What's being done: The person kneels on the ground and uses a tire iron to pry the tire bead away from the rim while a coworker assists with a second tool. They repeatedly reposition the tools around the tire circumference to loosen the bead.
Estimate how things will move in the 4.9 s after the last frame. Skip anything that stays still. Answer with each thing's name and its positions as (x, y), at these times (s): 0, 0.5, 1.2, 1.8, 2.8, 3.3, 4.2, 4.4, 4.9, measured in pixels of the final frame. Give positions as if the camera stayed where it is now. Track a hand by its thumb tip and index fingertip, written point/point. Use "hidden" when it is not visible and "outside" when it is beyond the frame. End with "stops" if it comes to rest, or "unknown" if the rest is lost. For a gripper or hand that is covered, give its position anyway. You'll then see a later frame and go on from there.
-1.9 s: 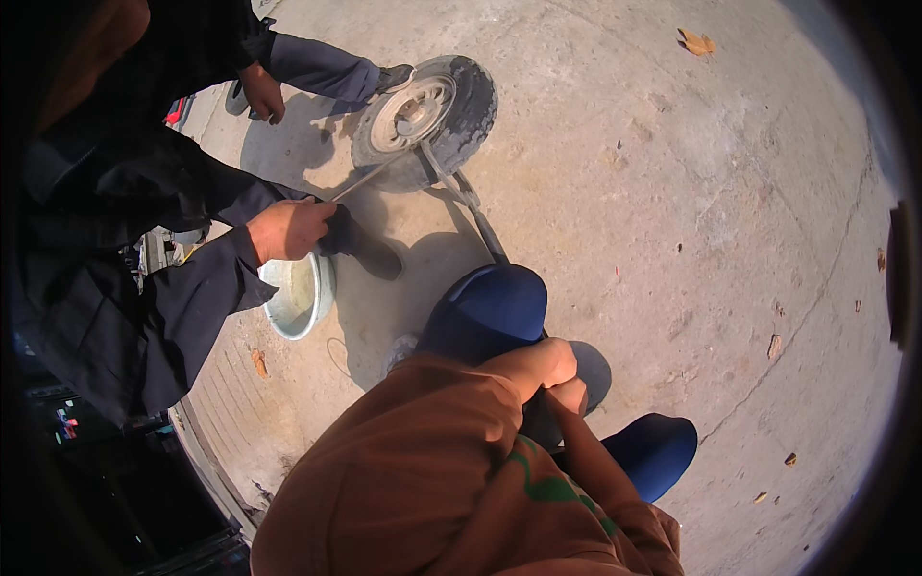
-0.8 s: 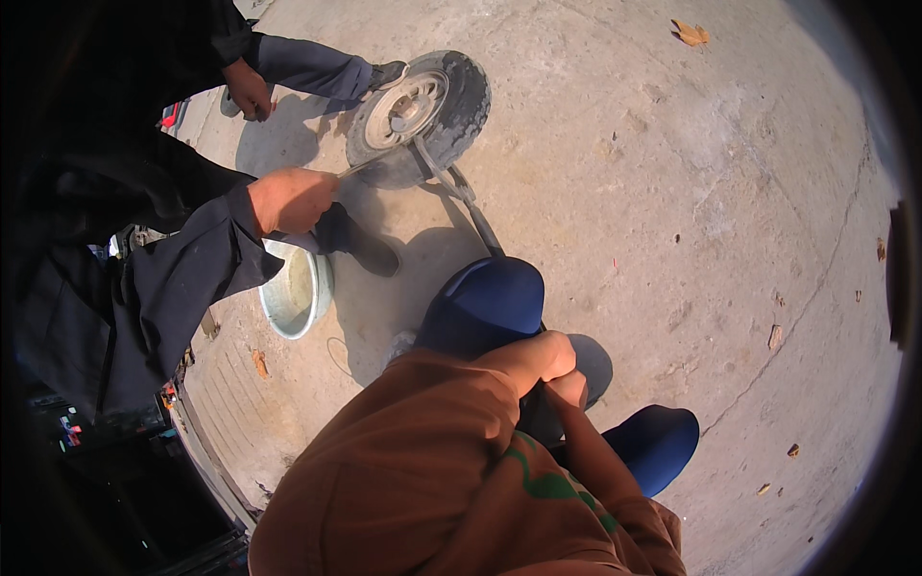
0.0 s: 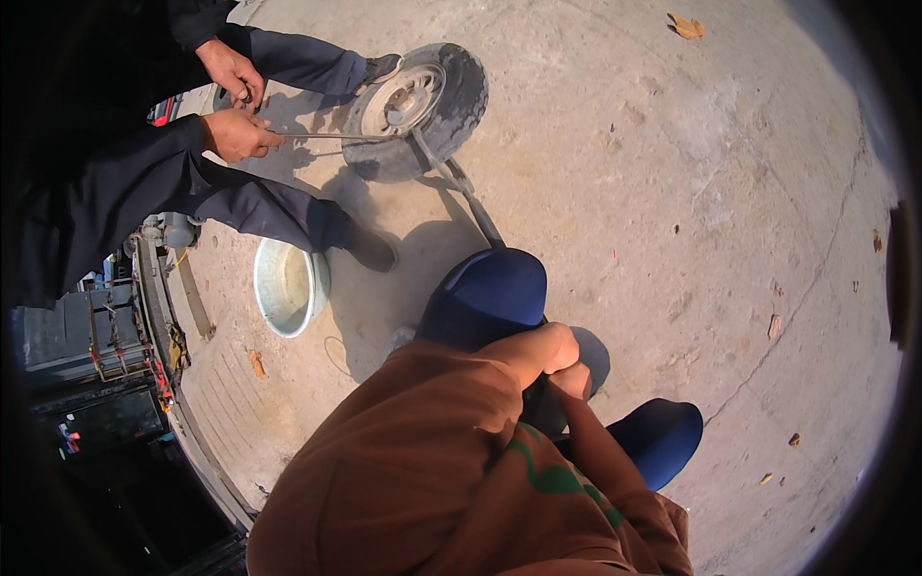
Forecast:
long black-handled bead breaker tongs: (484, 223) (487, 224) (484, 223) (486, 233) (485, 230) (502, 228) (485, 247) (490, 254) (482, 239)
left hand: (548, 367)/(549, 364) (548, 369)/(548, 367) (550, 366)/(549, 363) (547, 368)/(547, 363) (555, 373)/(554, 366) (573, 375)/(569, 371) (547, 360)/(554, 352) (538, 361)/(544, 349) (539, 355)/(552, 342)
right hand: (545, 366)/(557, 369) (545, 365)/(559, 367) (550, 366)/(559, 368) (548, 370)/(556, 372) (550, 374)/(556, 376) (563, 378)/(575, 382) (552, 373)/(564, 361) (545, 370)/(560, 351) (536, 361)/(552, 352)

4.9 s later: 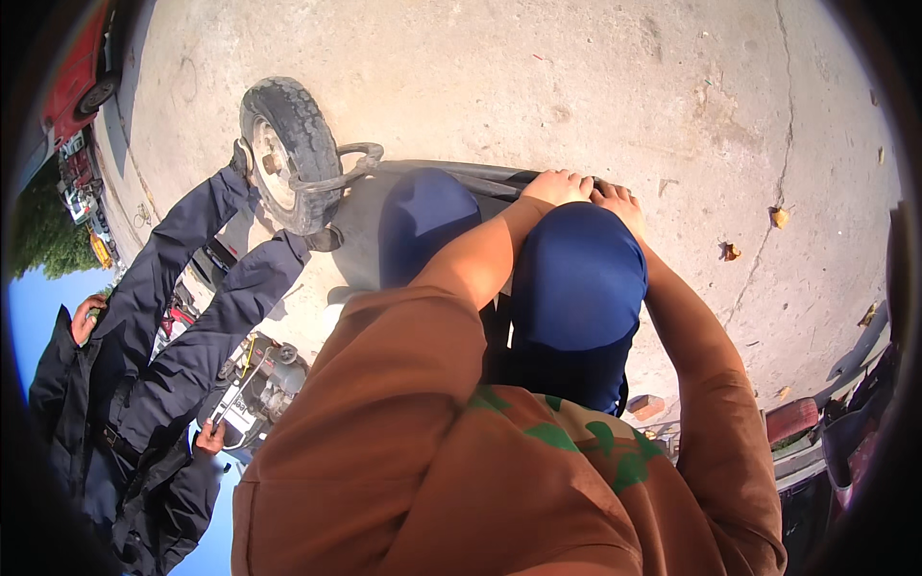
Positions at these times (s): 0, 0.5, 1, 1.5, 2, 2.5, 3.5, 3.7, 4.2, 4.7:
long black-handled bead breaker tongs: (432, 170) (431, 169) (451, 177) (450, 178) (445, 179) (447, 175) (451, 178) (445, 173) (443, 161) (446, 151)
left hand: (578, 205)/(580, 180) (576, 198)/(581, 173) (573, 204)/(569, 195) (582, 206)/(578, 195) (583, 210)/(584, 191) (578, 201)/(573, 190) (583, 204)/(583, 188) (586, 197)/(586, 184) (586, 211)/(576, 189) (434, 215)/(416, 200)
right hand: (581, 213)/(589, 188) (586, 212)/(583, 183) (588, 211)/(594, 200) (593, 212)/(600, 205) (590, 213)/(599, 206) (588, 208)/(588, 187) (588, 212)/(594, 205) (593, 205)/(596, 196) (591, 200)/(599, 187) (600, 196)/(606, 184)

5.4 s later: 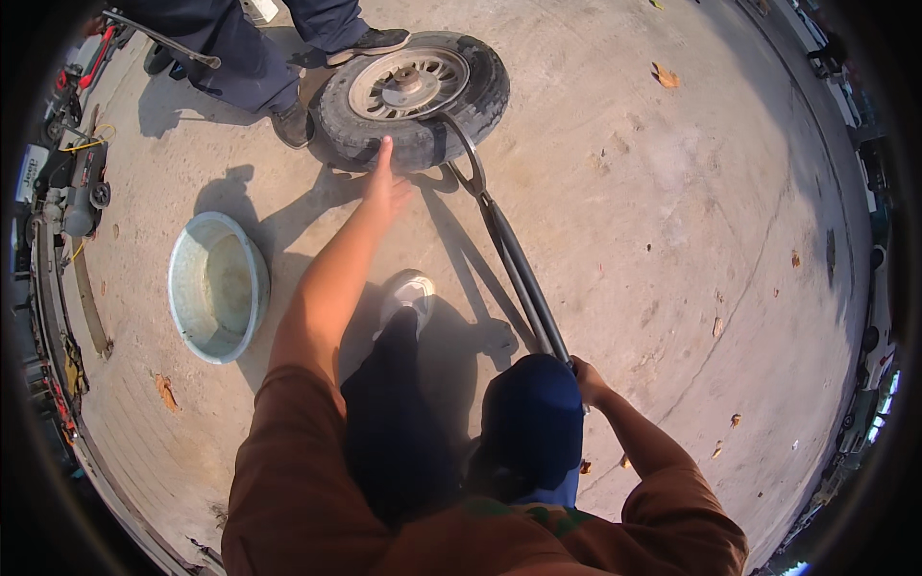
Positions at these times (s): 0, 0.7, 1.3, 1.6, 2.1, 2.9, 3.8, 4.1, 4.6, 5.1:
long black-handled bead breaker tongs: (506, 240) (520, 228) (522, 229) (532, 227) (560, 259) (553, 226) (541, 243) (518, 261) (525, 255) (521, 253)
small wheel with worn tire and silver rim: (411, 94) (412, 96) (411, 100) (413, 105) (414, 109) (410, 105) (392, 114) stops
left hand: (390, 138)/(388, 166) (403, 132)/(396, 157) (402, 138)/(399, 155) (407, 147)/(396, 166) (406, 154)/(396, 169) (405, 143)/(393, 172) (399, 153)/(397, 176) (377, 156)/(384, 171) (379, 156)/(385, 171) (385, 151)/(389, 169)
right hand: (558, 374)/(561, 372) (637, 382)/(653, 377) (650, 385)/(664, 381) (669, 377)/(685, 372) (683, 430)/(699, 424) (668, 371)/(683, 369) (634, 397)/(646, 395) (625, 404)/(638, 400) (614, 393)/(624, 389) (606, 397)/(615, 393)

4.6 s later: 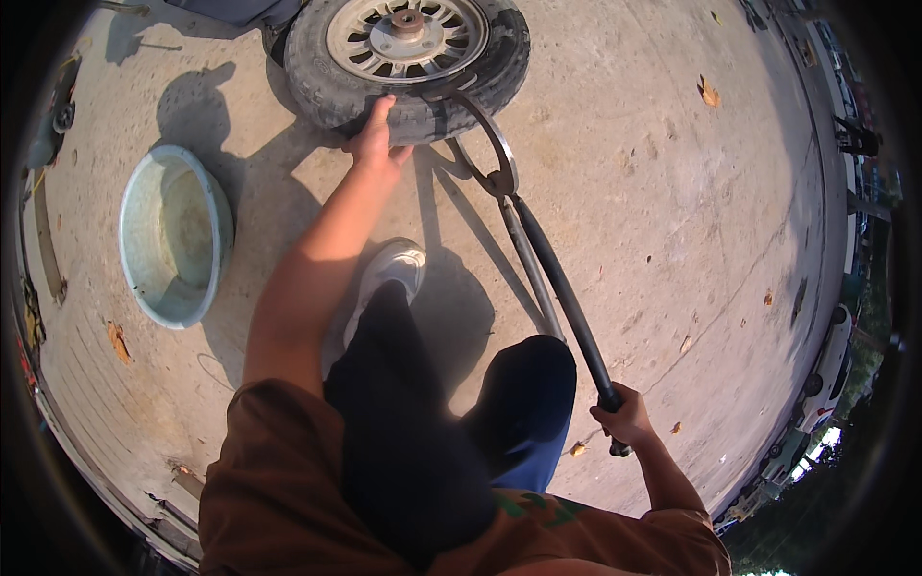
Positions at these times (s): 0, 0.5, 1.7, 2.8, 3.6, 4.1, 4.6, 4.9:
long black-handled bead breaker tongs: (532, 245) (527, 242) (516, 237) (514, 234) (517, 247) (516, 243) (512, 244) (494, 238)
left hand: (387, 98)/(389, 114) (397, 93)/(395, 113) (395, 94)/(391, 119) (410, 95)/(384, 139) (401, 96)/(398, 121) (403, 98)/(402, 122) (532, 341)/(559, 322) (510, 315)/(530, 307)
right hand: (593, 409)/(603, 407) (585, 411)/(594, 409) (574, 391)/(582, 388) (564, 400)/(571, 395) (566, 409)/(573, 405) (561, 398)/(567, 394) (554, 382)/(564, 385) (543, 375)/(553, 376)

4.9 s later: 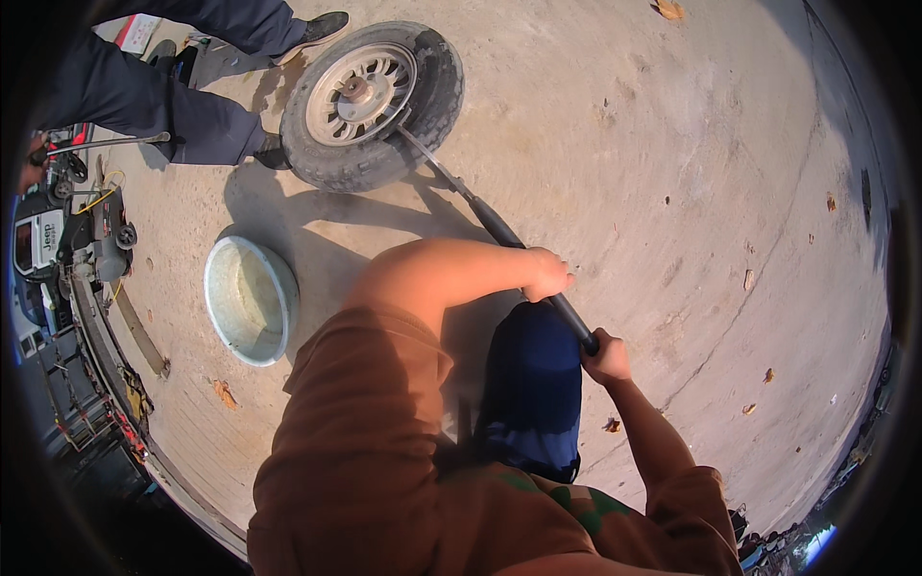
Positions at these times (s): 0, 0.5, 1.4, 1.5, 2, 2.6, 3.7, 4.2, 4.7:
long black-handled bead breaker tongs: (500, 230) (492, 233) (494, 230) (494, 230) (482, 214) (485, 221) (506, 226) (515, 225) (516, 225)
left hand: (533, 294)/(554, 282) (531, 300)/(545, 275) (528, 293)/(531, 270) (527, 291)/(530, 270) (512, 273)/(516, 254) (520, 282)/(521, 268) (536, 254)/(519, 261) (540, 250)/(525, 243) (546, 255)/(536, 253)
right hand: (582, 344)/(593, 344) (576, 343)/(580, 335) (595, 360)/(595, 356) (595, 362)/(596, 357) (573, 351)/(576, 347) (582, 354)/(586, 353) (605, 377)/(614, 379) (628, 376)/(636, 374) (623, 385)/(632, 383)

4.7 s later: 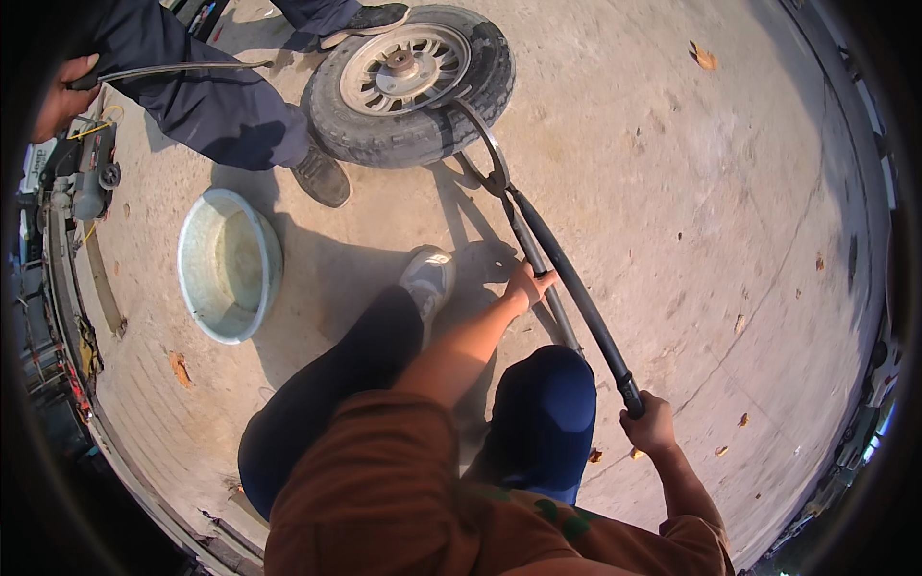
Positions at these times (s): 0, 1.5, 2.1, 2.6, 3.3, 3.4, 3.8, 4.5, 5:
long black-handled bead breaker tongs: (536, 236) (534, 233) (537, 232) (533, 234) (530, 235) (524, 225) (516, 215) (528, 231) (534, 236)
left hand: (557, 273)/(545, 269) (559, 269)/(550, 268) (561, 270)/(552, 270) (559, 267)/(554, 272) (550, 259)/(542, 263) (547, 246)/(539, 253) (547, 241)/(540, 253) (553, 269)/(548, 266) (555, 271)/(548, 267)
right hand: (628, 412)/(636, 410) (634, 403)/(640, 402) (633, 401)/(636, 399) (623, 400)/(627, 397) (614, 397)/(618, 395) (608, 385)/(611, 382) (596, 367)/(598, 363) (613, 401)/(619, 400) (620, 402)/(626, 400)

